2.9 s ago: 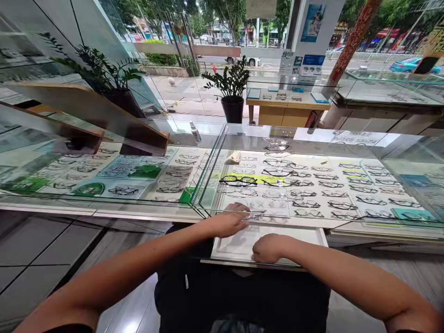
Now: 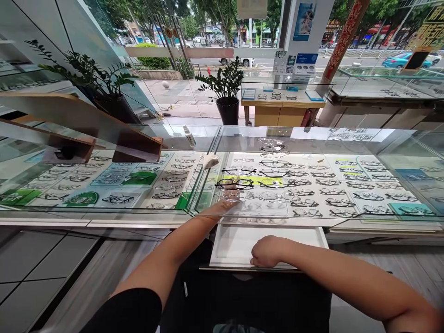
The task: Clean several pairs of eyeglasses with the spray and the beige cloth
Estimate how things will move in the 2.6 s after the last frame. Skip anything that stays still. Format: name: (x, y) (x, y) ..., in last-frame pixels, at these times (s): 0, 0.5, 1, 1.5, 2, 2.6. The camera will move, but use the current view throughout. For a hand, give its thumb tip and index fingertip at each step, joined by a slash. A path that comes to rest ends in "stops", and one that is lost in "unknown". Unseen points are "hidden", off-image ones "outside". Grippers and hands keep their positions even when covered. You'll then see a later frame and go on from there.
thin dark-framed eyeglasses: hidden hidden (241, 196) (250, 230) (232, 178) (239, 160)

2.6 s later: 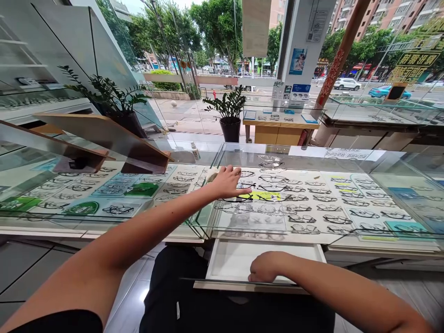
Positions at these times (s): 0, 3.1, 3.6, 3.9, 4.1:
right hand: (249, 282)/(258, 278) (260, 298)/(260, 296) unknown

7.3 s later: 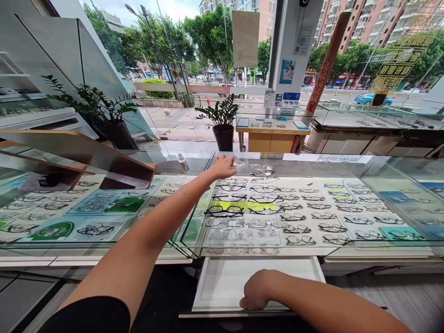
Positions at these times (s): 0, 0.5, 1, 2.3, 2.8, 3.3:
clear-framed eyeglasses: (234, 164) (235, 165) (235, 171) (235, 172) (234, 173) hidden
left hand: (234, 171)/(233, 167) (237, 168)/(236, 165) (234, 171)/(236, 170) (236, 171)/(238, 173) (236, 173)/(237, 172) (226, 213)/(226, 215)
right hand: (242, 309)/(252, 304) (241, 308)/(250, 303) (242, 307)/(250, 302) (241, 307)/(249, 300) (241, 307)/(251, 299) (237, 287)/(245, 289)

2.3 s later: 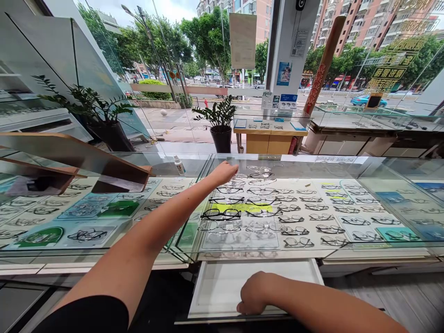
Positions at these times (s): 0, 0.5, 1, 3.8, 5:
left hand: (233, 173)/(236, 175) (234, 175)/(235, 174) (223, 217)/(223, 218) (209, 265)/(196, 237) (206, 265)/(200, 238)
right hand: (239, 313)/(248, 305) (239, 313)/(249, 304) (234, 293)/(243, 294) unknown

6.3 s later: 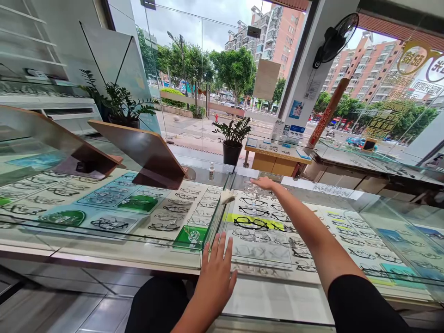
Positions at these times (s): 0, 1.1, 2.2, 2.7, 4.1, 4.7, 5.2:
white drawer: (271, 301) (275, 294) (276, 285) (272, 279) stops
left hand: (236, 265)/(233, 238) (227, 308)/(232, 244) (246, 250)/(231, 222) (230, 272)/(232, 220) (231, 263)/(232, 220) (232, 261)/(232, 220) unknown
right hand: (249, 179)/(255, 184) (340, 276)/(334, 259) (323, 254)/(322, 236) (319, 251)/(318, 230) (321, 250)/(317, 231) (324, 250)/(318, 236) (327, 252)/(320, 239)

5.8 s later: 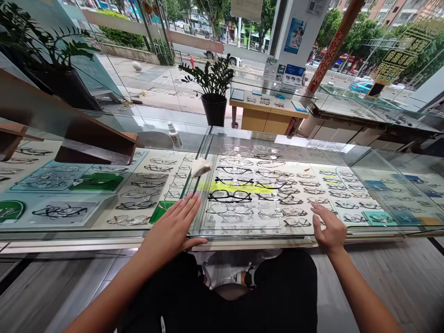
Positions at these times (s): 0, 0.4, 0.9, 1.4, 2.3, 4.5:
thick black-framed eyeglasses: (230, 195) (230, 195) (230, 195) (230, 195) (228, 192) (228, 185)
left hand: (209, 241)/(204, 198) (209, 242)/(204, 199) (209, 239)/(204, 199) (208, 228)/(204, 200) stops
right hand: (315, 216)/(310, 210) (312, 214)/(311, 210) (320, 209)/(313, 210) (238, 219)/(238, 212) (231, 203)/(232, 206) (235, 136)/(238, 139)

